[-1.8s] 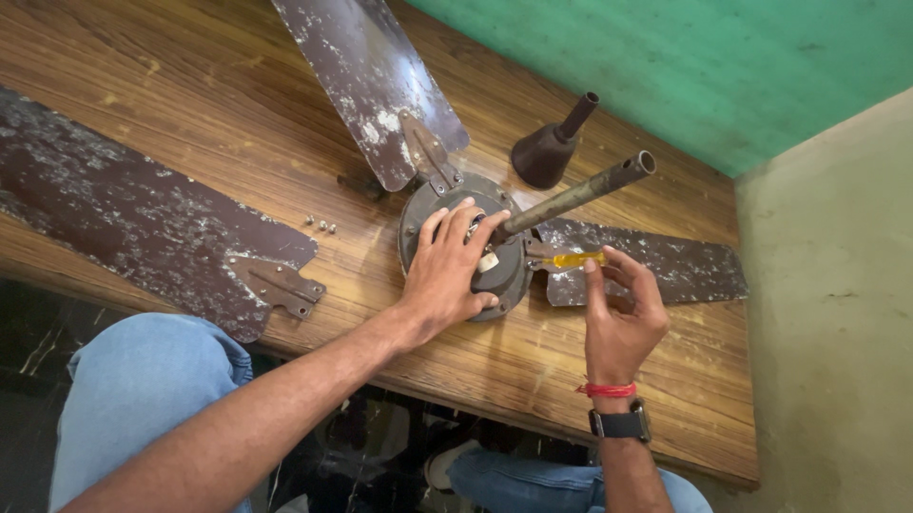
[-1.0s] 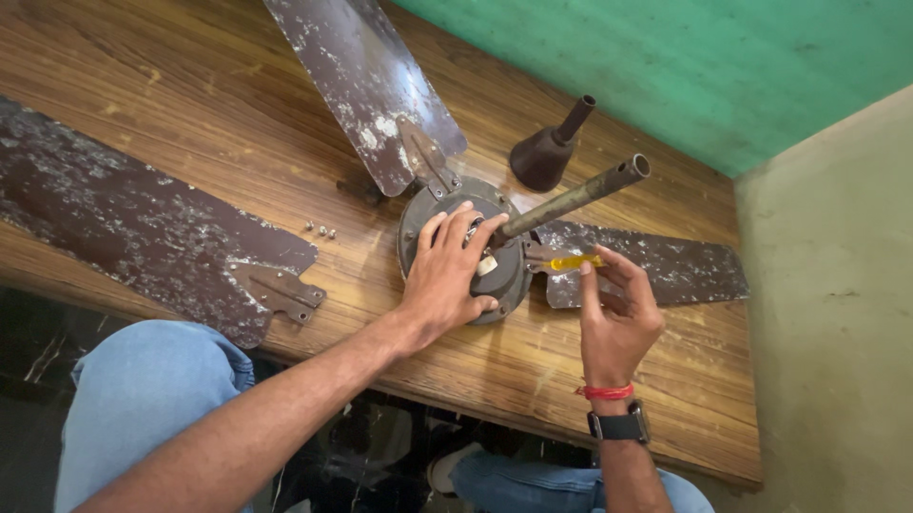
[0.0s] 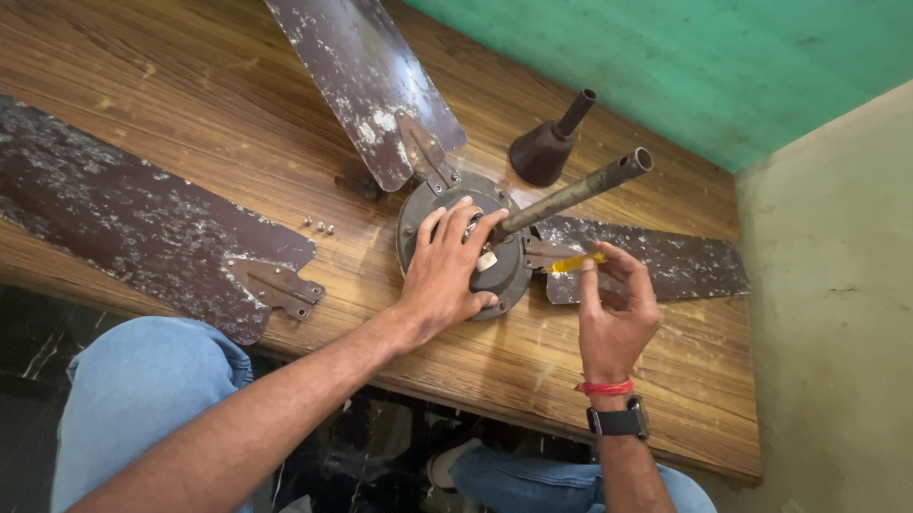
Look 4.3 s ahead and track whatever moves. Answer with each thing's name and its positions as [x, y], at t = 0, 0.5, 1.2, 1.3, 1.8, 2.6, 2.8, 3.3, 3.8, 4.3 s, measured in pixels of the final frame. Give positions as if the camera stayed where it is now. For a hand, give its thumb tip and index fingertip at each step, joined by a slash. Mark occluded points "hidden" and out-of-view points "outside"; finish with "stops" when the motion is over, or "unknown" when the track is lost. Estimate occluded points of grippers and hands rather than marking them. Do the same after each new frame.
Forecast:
yellow screwdriver: [572, 264] [607, 298] [590, 313] [580, 311] [514, 282] [366, 219] [362, 219] hidden hidden hidden
ceiling fan motor with downrod and blade: [465, 248] [467, 247] [467, 243] [465, 242] [460, 242] [472, 238] [476, 240] [474, 237] [471, 238] [451, 230]
left hand: [497, 306]/[503, 214] [499, 304]/[501, 211] [502, 293]/[480, 196] [502, 295]/[481, 195] [497, 294]/[480, 194] [473, 267]/[462, 215] [474, 261]/[467, 212] [488, 232]/[487, 192] [484, 248]/[481, 200] [490, 274]/[474, 199]
right hand: [589, 267]/[601, 246] [645, 272]/[636, 254] [561, 306]/[578, 299] [550, 309]/[572, 304] [533, 311]/[531, 314] [335, 236]/[338, 224] [352, 231]/[349, 223] [351, 235]/[342, 230] [347, 237]/[344, 224] [408, 223]/[403, 207]

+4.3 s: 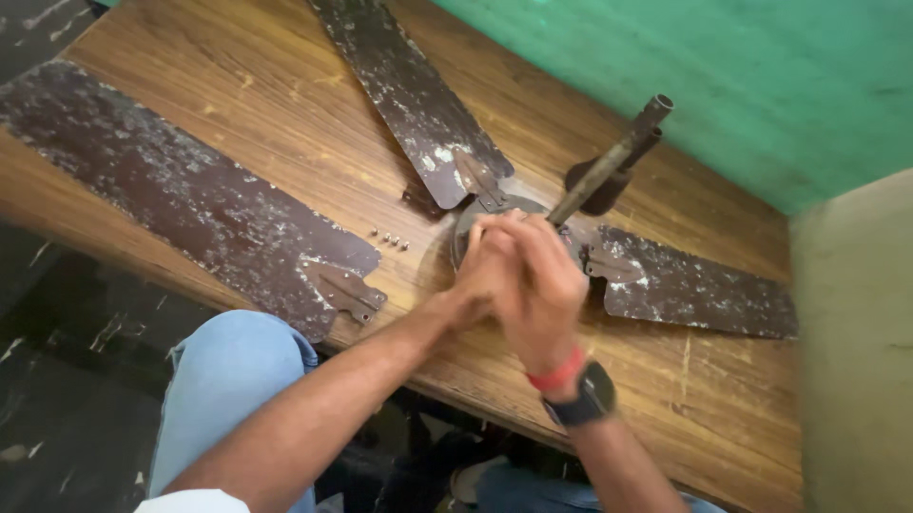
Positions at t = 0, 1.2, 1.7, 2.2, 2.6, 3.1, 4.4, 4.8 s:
yellow screwdriver: hidden [623, 366] [621, 350] [609, 228] [617, 221] [626, 214] [552, 169] [546, 167]
ceiling fan motor with downrod and blade: [516, 249] [526, 269] [526, 264] [529, 257] [516, 246] stops
worn brown fan blade: [690, 289] [714, 297] stops
left hand: [552, 295]/[541, 221] [547, 322]/[541, 221] [554, 323]/[524, 206] [570, 311]/[525, 213] [577, 282]/[527, 214] [572, 288]/[540, 226] stops
right hand: [496, 243]/[495, 227] [652, 321]/[652, 323] [651, 327]/[650, 311] [623, 219]/[639, 206] [592, 176]/[612, 157] [618, 218]/[629, 198] [569, 168]/[577, 149] [566, 161]/[574, 141]

